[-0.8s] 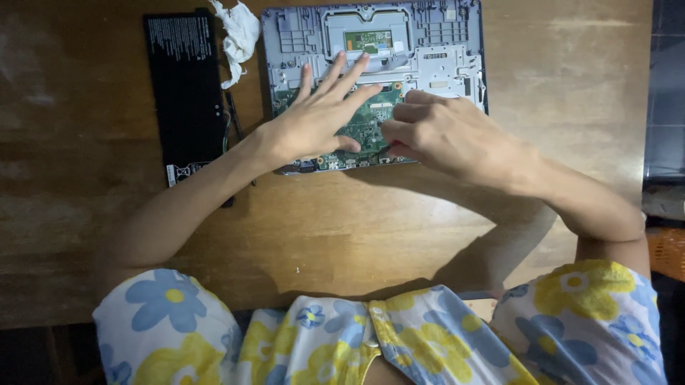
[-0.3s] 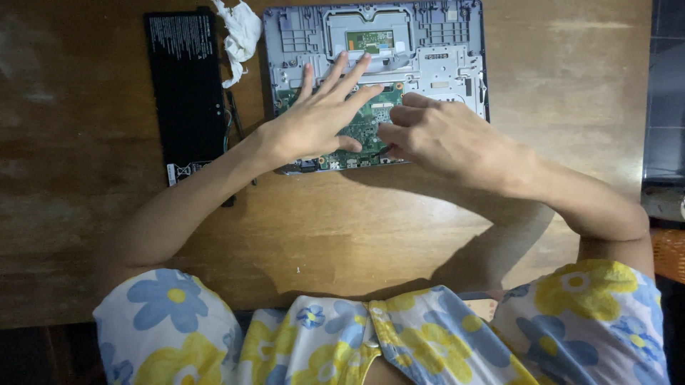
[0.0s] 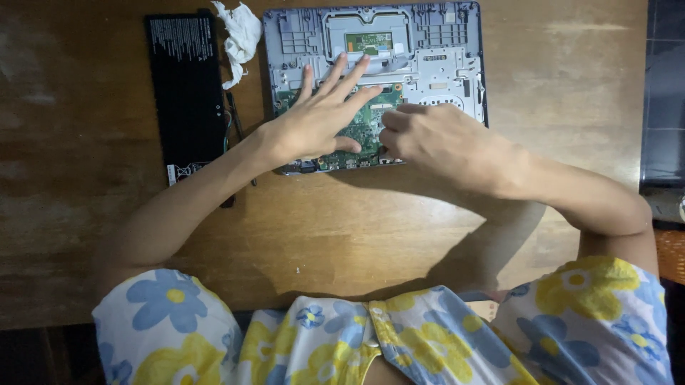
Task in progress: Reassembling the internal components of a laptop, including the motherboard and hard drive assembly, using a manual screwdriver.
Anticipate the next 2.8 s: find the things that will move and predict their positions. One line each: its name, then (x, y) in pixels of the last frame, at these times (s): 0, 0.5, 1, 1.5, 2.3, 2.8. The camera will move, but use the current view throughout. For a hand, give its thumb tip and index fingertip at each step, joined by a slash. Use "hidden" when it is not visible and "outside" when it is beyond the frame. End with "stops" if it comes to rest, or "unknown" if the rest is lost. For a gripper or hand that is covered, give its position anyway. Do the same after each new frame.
thin black cable: (377, 152) (369, 155) (369, 156) (371, 156) (372, 157) (362, 162)
right hand: (414, 139)/(400, 141) (394, 141)/(393, 145) (396, 144)/(400, 144) (396, 162)/(407, 160) (407, 145)/(397, 143) (385, 148)/(367, 143)

